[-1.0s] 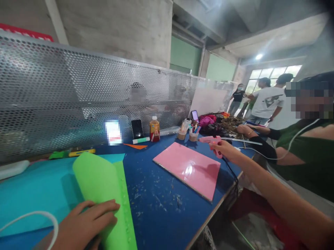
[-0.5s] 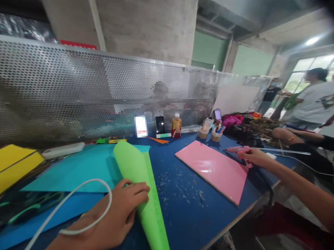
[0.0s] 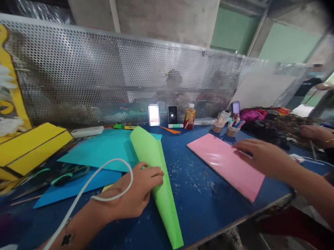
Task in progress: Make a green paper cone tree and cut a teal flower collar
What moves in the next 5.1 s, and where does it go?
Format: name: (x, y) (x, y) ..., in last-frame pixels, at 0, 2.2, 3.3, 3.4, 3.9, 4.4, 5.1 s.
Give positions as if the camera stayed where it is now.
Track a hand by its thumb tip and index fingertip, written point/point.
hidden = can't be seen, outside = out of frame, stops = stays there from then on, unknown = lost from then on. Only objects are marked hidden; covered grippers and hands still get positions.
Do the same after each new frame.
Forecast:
green paper cone: (157, 177) hidden (160, 156) (159, 151) (162, 155) (161, 164) (161, 163)
teal paper sheet: (104, 150) (116, 150) (111, 144) (107, 135) (109, 144) (118, 141) (118, 141)
right hand: (236, 151)/(232, 150) (104, 171)/(102, 148) (123, 150)/(112, 140) (125, 143)/(116, 133) (121, 158)/(117, 157) (166, 193)/(162, 198) (172, 209)/(166, 210)

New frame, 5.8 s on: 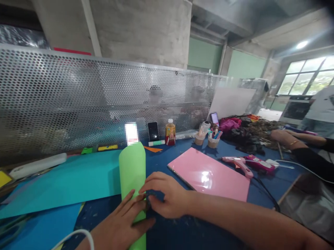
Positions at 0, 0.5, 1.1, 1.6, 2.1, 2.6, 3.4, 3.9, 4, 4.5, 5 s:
green paper cone: (134, 193) (135, 188) (134, 197) (79, 185) (93, 182) (93, 182) (108, 166) (95, 181) (95, 185) stops
left hand: (134, 222)/(152, 221) (144, 229)/(150, 225) (139, 221)/(144, 226) (95, 188)/(89, 173) (97, 192)/(94, 172) (109, 186)/(104, 169) (123, 198)/(115, 201) (119, 201)/(115, 182) (112, 198)/(108, 174) (95, 189)/(104, 174) (83, 192)/(93, 175)
right hand: (151, 199)/(140, 197) (153, 196)/(131, 191) (144, 196)/(127, 189) (145, 180)/(134, 158) (142, 176)/(138, 156) (141, 174)/(139, 158) (145, 169)/(144, 154) (143, 174)/(141, 158) (143, 175)/(141, 159) (143, 176)/(140, 161) (142, 177)/(140, 163)

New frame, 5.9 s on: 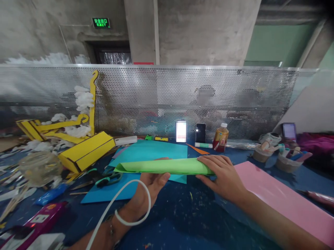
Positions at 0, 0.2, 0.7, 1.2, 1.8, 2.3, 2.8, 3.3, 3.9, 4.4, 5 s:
green paper cone: (164, 167) (168, 164) (169, 160) (170, 160) (170, 160) (169, 163) (174, 163) (180, 168) (182, 169) (183, 169) (184, 170)
bundle of pastel paper strips: hidden hidden hidden hidden hidden (234, 206) (234, 206) (234, 206) (231, 201) (224, 204) (253, 216)
left hand: (168, 172)/(168, 158) (158, 166)/(163, 157) (144, 157)/(151, 151) (142, 155)/(149, 151) (140, 153)/(146, 151) (157, 158)/(158, 156) (160, 163)/(157, 163) (180, 185)/(172, 192) (209, 203)/(211, 197) (236, 191)/(231, 192) (265, 206)/(261, 193)
right hand: (198, 173)/(197, 160) (198, 172)/(198, 159) (200, 170)/(199, 158) (199, 171)/(199, 158) (198, 172)/(197, 158) (198, 174)/(195, 158) (198, 175)/(192, 159) (198, 176)/(192, 161) (196, 175)/(191, 162) unknown

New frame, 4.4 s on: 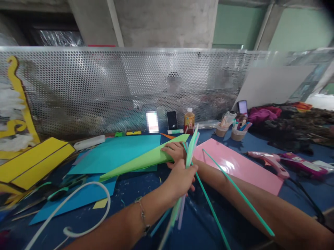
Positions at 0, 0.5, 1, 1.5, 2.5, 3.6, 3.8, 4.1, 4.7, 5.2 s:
green paper cone: (147, 159) (148, 160) (148, 160) (142, 163) (138, 161) (138, 161) (138, 161) (138, 162) (108, 164) (132, 164)
bundle of pastel paper strips: (184, 179) (204, 182) (193, 167) (178, 150) (151, 179) (108, 121) (103, 152) (102, 155) stops
left hand: (194, 166)/(192, 168) (213, 172)/(213, 163) unknown

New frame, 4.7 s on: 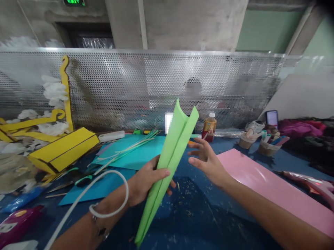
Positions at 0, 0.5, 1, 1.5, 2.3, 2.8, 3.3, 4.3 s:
green paper cone: (167, 163) (178, 167) (172, 163) (170, 167) stops
left hand: (174, 170)/(172, 161) (183, 174)/(179, 170) (171, 161)/(173, 176) (170, 162)/(178, 183) (175, 163)/(174, 173) (170, 162)/(176, 178) unknown
right hand: (188, 159)/(192, 142) (186, 155)/(186, 150) (197, 146)/(199, 142) (189, 159)/(185, 157) (177, 184)/(174, 186) (183, 178)/(177, 181) (179, 180)/(171, 175) (182, 179)/(173, 178)

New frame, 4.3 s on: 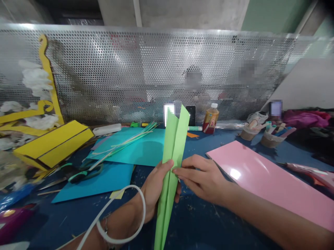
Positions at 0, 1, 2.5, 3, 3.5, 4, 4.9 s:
green paper cone: (170, 170) (171, 170) (171, 170) (169, 169) (152, 150) (149, 151) (144, 150)
left hand: (174, 158)/(179, 172) (172, 157)/(179, 173) (174, 156)/(177, 171) (172, 154)/(176, 171) (160, 150)/(162, 153) (150, 148)/(154, 149) (150, 146)/(154, 150)
right hand: (183, 175)/(174, 173) (185, 170)/(179, 170) (181, 173)/(173, 163) (181, 177)/(179, 179) (182, 165)/(180, 168) (198, 142)/(200, 145) (220, 164)/(217, 163)

